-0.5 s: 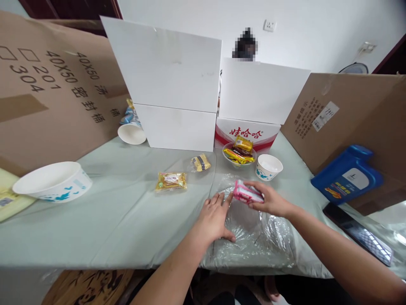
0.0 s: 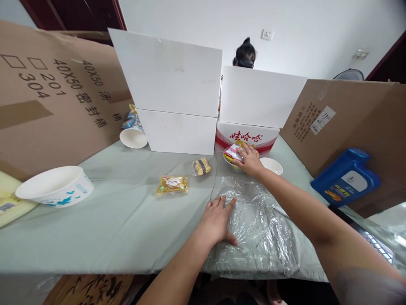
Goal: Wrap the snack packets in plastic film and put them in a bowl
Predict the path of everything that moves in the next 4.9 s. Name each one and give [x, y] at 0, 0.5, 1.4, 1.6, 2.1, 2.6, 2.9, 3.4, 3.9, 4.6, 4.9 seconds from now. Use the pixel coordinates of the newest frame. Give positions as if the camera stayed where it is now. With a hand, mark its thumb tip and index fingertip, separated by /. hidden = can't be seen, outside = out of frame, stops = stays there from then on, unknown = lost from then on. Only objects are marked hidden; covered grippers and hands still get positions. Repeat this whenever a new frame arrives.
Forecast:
clear plastic film sheet: [252, 227] [237, 233] [245, 232] [252, 230] [255, 229] [245, 230] [240, 227] [241, 209] [240, 221] [238, 214] [244, 214]
left hand: [236, 245]/[233, 198] [232, 216]/[227, 202] [227, 221]/[222, 197] [227, 222]/[222, 198] [227, 222]/[221, 197] [224, 222]/[219, 197] [219, 206]/[218, 193] [219, 254]/[223, 250] [211, 211]/[211, 210] [205, 196]/[204, 195] [233, 216]/[235, 202]
right hand: [233, 159]/[237, 148] [236, 247]/[235, 216] [249, 189]/[255, 189] [262, 185]/[269, 185] [286, 208]/[286, 199] [289, 257]/[279, 258] [289, 262]/[279, 263] [283, 211]/[277, 212] [277, 205]/[273, 206] [271, 197]/[271, 199] [269, 198]/[269, 200]

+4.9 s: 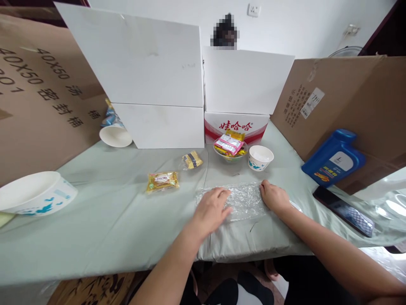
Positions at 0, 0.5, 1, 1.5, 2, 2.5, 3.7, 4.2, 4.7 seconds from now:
clear plastic film sheet: [237, 203] [235, 206] [240, 204] [239, 201] [237, 201] [245, 207] [247, 205] [242, 207] [241, 208]
left hand: [226, 206]/[227, 193] [234, 223]/[234, 198] [225, 237]/[222, 219] [204, 211]/[207, 213] [206, 196]/[207, 192] [217, 198]/[219, 198] [244, 237]/[257, 225] [235, 212]/[246, 209] [230, 209]/[238, 208]
right hand: [261, 186]/[262, 188] [249, 222]/[242, 197] [272, 217]/[268, 213] [278, 212]/[274, 213] [268, 194]/[267, 194] [269, 200]/[273, 201] [250, 189]/[245, 187] [241, 204]/[235, 198] [247, 238]/[241, 215]

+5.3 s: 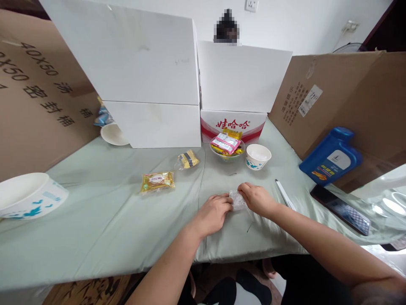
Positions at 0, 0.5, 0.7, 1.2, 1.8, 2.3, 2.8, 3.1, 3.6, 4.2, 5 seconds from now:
clear plastic film sheet: [237, 200] [237, 200] [239, 199] [231, 197] [252, 155] [258, 154] stops
yellow and blue snack packet: [189, 159] [189, 159] [189, 159] [189, 159] [189, 159] [188, 161] [232, 193] [235, 194] [233, 195] [239, 204] [241, 190]
clear plastic film sheet: [183, 160] [183, 160] [183, 160] [183, 160] [183, 160] [184, 162] [231, 188] [234, 188] [233, 190] [241, 201] [238, 190]
white pen-shaped cutter: [285, 195] [285, 195] [285, 195] [285, 195] [285, 195] [285, 195] [285, 195] [282, 191] [246, 189] [293, 192] [293, 192]
left hand: [224, 211]/[237, 212] [230, 211]/[240, 207] [229, 212]/[239, 208] [224, 206]/[231, 206] [227, 209]/[232, 207] [224, 205]/[229, 205] [222, 195]/[227, 191] [227, 198]/[231, 190] [228, 200]/[225, 181] [229, 200]/[236, 201] [215, 192]/[222, 188]
right hand: [241, 193]/[239, 194] [241, 188]/[239, 189] [245, 186]/[243, 184] [238, 197]/[234, 199] [235, 140]/[234, 142] [191, 168]/[187, 155] [239, 187]/[240, 192] [278, 188]/[278, 183] [255, 193]/[246, 188] [251, 205]/[247, 193] [266, 191]/[261, 186]

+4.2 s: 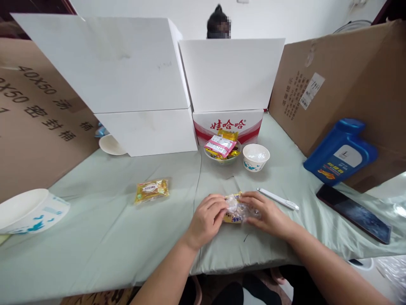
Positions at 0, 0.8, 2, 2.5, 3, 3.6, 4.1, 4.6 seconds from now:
yellow and blue snack packet: [233, 212] [235, 197] [234, 205] [213, 144] [221, 135] stops
clear plastic film sheet: [236, 208] [232, 196] [234, 226] [226, 217] [226, 218] [228, 221] [228, 230] [244, 230]
left hand: [222, 208]/[229, 209] [207, 201]/[213, 196] [227, 215]/[233, 195] [214, 152]/[213, 145] [217, 142]/[215, 125] [203, 268]/[213, 244] [190, 241]/[194, 240] [209, 235]/[216, 215]
right hand: [247, 213]/[243, 199] [262, 197]/[257, 192] [243, 216]/[237, 191] [243, 217]/[236, 200] [242, 218]/[236, 203] [247, 207]/[245, 190] [267, 248]/[252, 237] [256, 209]/[255, 191]

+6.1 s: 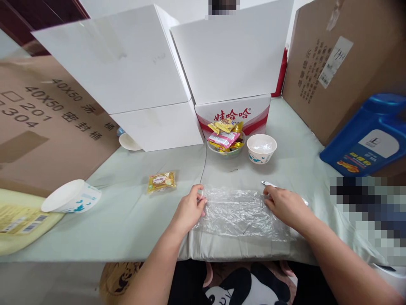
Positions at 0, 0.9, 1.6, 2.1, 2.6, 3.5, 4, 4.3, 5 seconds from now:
clear plastic film sheet: [237, 213] [240, 207] [234, 199] [233, 201] [236, 202] [252, 218] [247, 221] [243, 215] [245, 209]
left hand: [204, 199]/[205, 190] [218, 212]/[223, 200] [201, 218]/[205, 220] [202, 194]/[203, 190] [209, 198]/[212, 195] [245, 255]/[262, 248] [241, 243]/[247, 225] [237, 235]/[241, 228] [232, 217]/[237, 200]
right hand: [269, 198]/[266, 196] [256, 226]/[261, 221] [271, 215]/[268, 218] [264, 196]/[265, 194] [264, 196]/[264, 198] [253, 194]/[247, 190] [247, 216]/[236, 202] [250, 224]/[245, 216] [255, 203]/[250, 196]

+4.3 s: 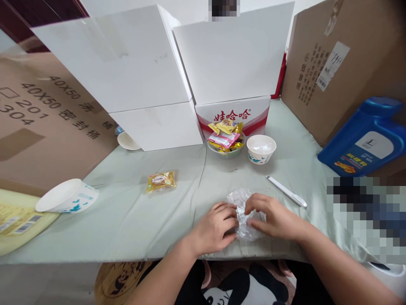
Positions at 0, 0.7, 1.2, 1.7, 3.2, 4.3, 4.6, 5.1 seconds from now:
clear plastic film sheet: [244, 214] [245, 209] [239, 205] [239, 205] [260, 147] stops
golden orange snack packet: [161, 180] [161, 180] [161, 180] [161, 180] [231, 210] [226, 204] stops
clear plastic film sheet: [159, 183] [159, 183] [159, 183] [159, 183] [229, 205] [220, 199] [217, 197] [226, 192]
white pen-shaped cutter: [287, 191] [287, 191] [287, 191] [287, 191] [276, 185] [285, 202] stops
left hand: [237, 235]/[240, 228] [231, 217]/[237, 200] [232, 217]/[238, 211] [193, 194]/[191, 181] [220, 208]/[221, 206] [192, 191]/[191, 187] [201, 215]/[206, 214] [207, 200]/[210, 200]
right hand: [251, 223]/[245, 215] [254, 203]/[250, 196] [244, 211]/[238, 203] [244, 212]/[237, 201] [276, 183]/[278, 179] [262, 195]/[256, 189] [254, 213]/[243, 209] [254, 202]/[251, 202]

